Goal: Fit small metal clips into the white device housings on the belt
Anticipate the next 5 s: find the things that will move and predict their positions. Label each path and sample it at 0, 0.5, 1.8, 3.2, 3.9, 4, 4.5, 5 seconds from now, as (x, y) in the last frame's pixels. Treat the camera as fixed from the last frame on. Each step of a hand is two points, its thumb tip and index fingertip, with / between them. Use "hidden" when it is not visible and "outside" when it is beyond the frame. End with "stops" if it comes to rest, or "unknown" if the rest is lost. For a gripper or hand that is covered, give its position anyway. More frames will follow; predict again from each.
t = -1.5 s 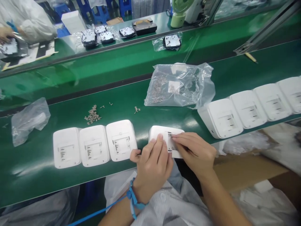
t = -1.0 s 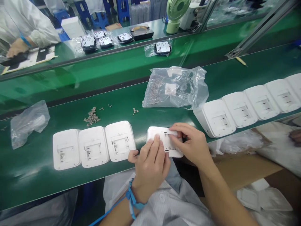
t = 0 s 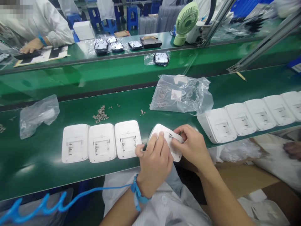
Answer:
white device housing: (165, 143) (142, 150) (114, 146) stops
white device housing: (218, 126) (218, 126) (218, 126) (218, 126) (218, 126) (218, 126) (218, 126) (212, 126)
left hand: (167, 150)/(168, 138) (138, 155)/(145, 146) (207, 150)/(213, 151) (160, 136)/(154, 126) (160, 136)/(154, 127) (159, 136)/(154, 127) (164, 134)/(160, 131) (216, 145)/(207, 127)
right hand: (177, 138)/(176, 135) (151, 133)/(151, 132) (213, 150)/(214, 145) (150, 105)/(149, 107) (151, 106)/(148, 108) (151, 106)/(147, 108) (155, 105)/(151, 107) (233, 148)/(231, 145)

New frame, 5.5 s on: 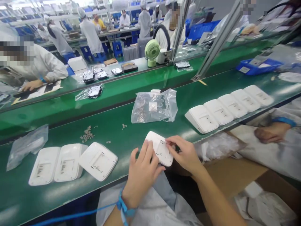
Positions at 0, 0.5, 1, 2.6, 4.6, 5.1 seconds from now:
white device housing: (98, 161) (98, 161) (98, 161) (101, 161) (58, 178) (58, 178)
white device housing: (159, 149) (154, 150) (153, 150) (140, 148) (86, 168) (86, 168)
white device housing: (202, 119) (202, 119) (202, 119) hidden (180, 129) (145, 154)
left hand: (164, 166)/(157, 152) (158, 170)/(152, 157) (157, 168)/(152, 156) (124, 168)/(111, 161) (141, 166)/(141, 162) (149, 160)/(148, 151)
right hand: (171, 144)/(167, 142) (159, 144)/(153, 144) (158, 145)/(155, 143) (143, 148)/(144, 139) (186, 130)/(184, 130) (157, 149)/(154, 149)

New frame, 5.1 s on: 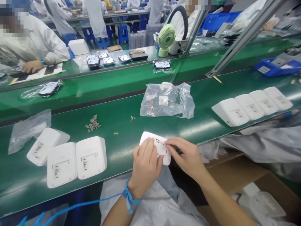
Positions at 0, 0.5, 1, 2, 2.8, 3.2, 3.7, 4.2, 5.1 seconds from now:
left hand: (160, 155)/(159, 146) (159, 158)/(158, 147) (160, 159)/(157, 148) (131, 131)/(135, 129) (135, 122)/(132, 116) (135, 122)/(135, 120) (136, 120)/(136, 122) (133, 118)/(132, 119) (134, 121)/(135, 120)
right hand: (169, 144)/(167, 145) (162, 138)/(162, 141) (115, 131)/(116, 128) (134, 119)/(134, 119) (134, 117)/(136, 114) (135, 118)/(137, 117) (138, 116)/(134, 115) (136, 118)/(137, 117) (138, 118)/(139, 116)

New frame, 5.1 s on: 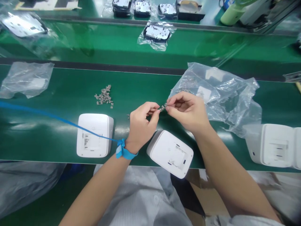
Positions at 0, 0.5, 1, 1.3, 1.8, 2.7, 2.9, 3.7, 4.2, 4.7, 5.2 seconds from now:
tangled bunch of small metal clips: (162, 108) (160, 108) (160, 107) (159, 108) (157, 107) (161, 107) (156, 108) (159, 107) (158, 108) (164, 112) (164, 110)
left hand: (158, 111)/(161, 110) (157, 111)/(158, 109) (159, 110)/(156, 105) (158, 109)/(152, 104) (158, 107)/(150, 103) (161, 107)/(154, 104) (159, 108)/(153, 106) (159, 112)/(158, 106) (159, 111)/(161, 113) (161, 115)/(164, 118) (164, 115)/(163, 111)
right hand: (166, 109)/(168, 106) (162, 109)/(165, 108) (165, 110)/(164, 109) (164, 111)/(165, 111) (159, 110)/(164, 101) (159, 108)/(156, 106) (160, 110)/(156, 109) (160, 106)/(159, 107) (163, 110)/(159, 110) (164, 105)/(169, 115) (167, 105)/(168, 108)

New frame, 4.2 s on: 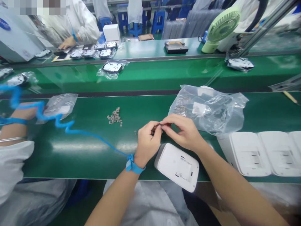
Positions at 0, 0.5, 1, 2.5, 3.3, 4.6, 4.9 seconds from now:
tangled bunch of small metal clips: (160, 124) (166, 127) (166, 126) (167, 136) (165, 138) (163, 129) (162, 128)
left hand: (162, 127)/(164, 128) (164, 130)/(167, 133) (166, 129)/(165, 127) (169, 130)/(164, 135) (167, 135)/(163, 139) (162, 127)/(158, 132) (160, 125)/(160, 129)
right hand: (165, 126)/(162, 126) (165, 122)/(170, 129) (167, 122)/(169, 124) (170, 133)/(171, 127) (173, 135)/(167, 143) (168, 139)/(170, 147) (168, 122)/(165, 130)

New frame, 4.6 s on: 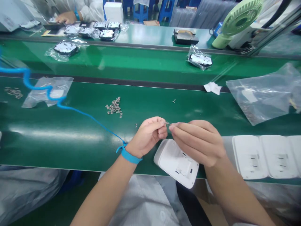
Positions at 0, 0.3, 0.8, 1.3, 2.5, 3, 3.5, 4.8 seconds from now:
white device housing: (177, 163) (177, 163) (177, 163) (177, 163) (175, 162) (174, 161) (174, 161) (166, 159)
left hand: (168, 121)/(163, 126) (166, 119)/(165, 124) (164, 121)/(165, 126) (183, 139)/(185, 138) (189, 186)/(182, 167) (186, 180)/(182, 164) (187, 179)/(184, 160) (175, 174)/(175, 163)
right hand: (173, 135)/(174, 143) (176, 117)/(170, 125) (187, 118)/(183, 121) (190, 140)/(196, 151) (192, 161)/(185, 160) (188, 161)/(183, 160) (190, 160)/(188, 159) (183, 154)/(179, 151)

